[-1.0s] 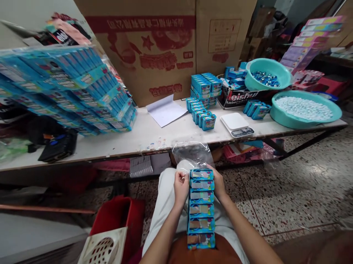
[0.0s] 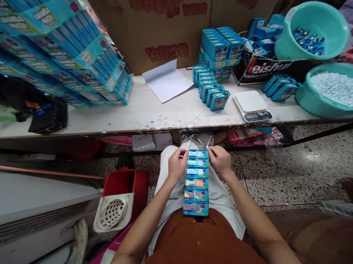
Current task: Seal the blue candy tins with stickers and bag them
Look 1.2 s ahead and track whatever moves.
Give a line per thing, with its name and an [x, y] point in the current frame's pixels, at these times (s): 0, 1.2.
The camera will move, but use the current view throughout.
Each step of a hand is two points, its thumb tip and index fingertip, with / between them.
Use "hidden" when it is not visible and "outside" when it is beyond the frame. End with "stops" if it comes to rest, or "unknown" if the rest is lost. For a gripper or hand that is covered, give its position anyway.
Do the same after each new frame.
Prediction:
left hand: [188, 153]/[188, 154] [185, 161]/[182, 160]
right hand: [209, 150]/[207, 151] [208, 160]/[210, 160]

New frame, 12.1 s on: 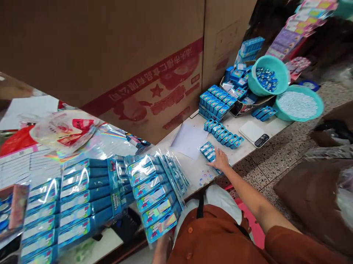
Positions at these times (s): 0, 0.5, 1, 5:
clear bag of blue candy tins: [210, 155] [211, 155] [202, 163] [210, 166]
right hand: [208, 162]/[216, 147] [210, 158]/[215, 146] [198, 165]/[206, 152] unknown

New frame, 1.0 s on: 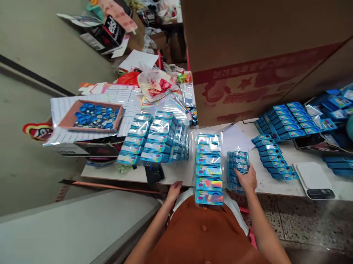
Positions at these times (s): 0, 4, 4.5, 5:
clear bag of blue candy tins: [238, 169] [244, 177] hidden hidden
stack of bagged blue candy tins: [209, 169] hidden hidden [234, 190]

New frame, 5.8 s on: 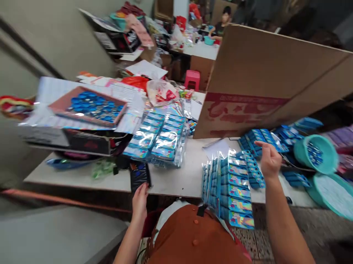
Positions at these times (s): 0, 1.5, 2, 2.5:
left hand: [145, 185]/[147, 184] [125, 129]/[138, 134] [143, 127]/[152, 132] [144, 127]/[154, 132]
right hand: [267, 146]/[256, 143] [189, 126]/[189, 138] unknown

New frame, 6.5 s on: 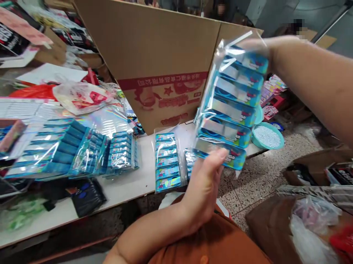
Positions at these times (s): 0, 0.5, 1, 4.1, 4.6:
stack of bagged blue candy tins: [232, 106] [213, 162] [202, 154] [183, 158] [183, 158]
left hand: [222, 149]/[219, 135] [220, 186]/[217, 170] [211, 172]/[206, 166] [151, 161]/[152, 164] unknown

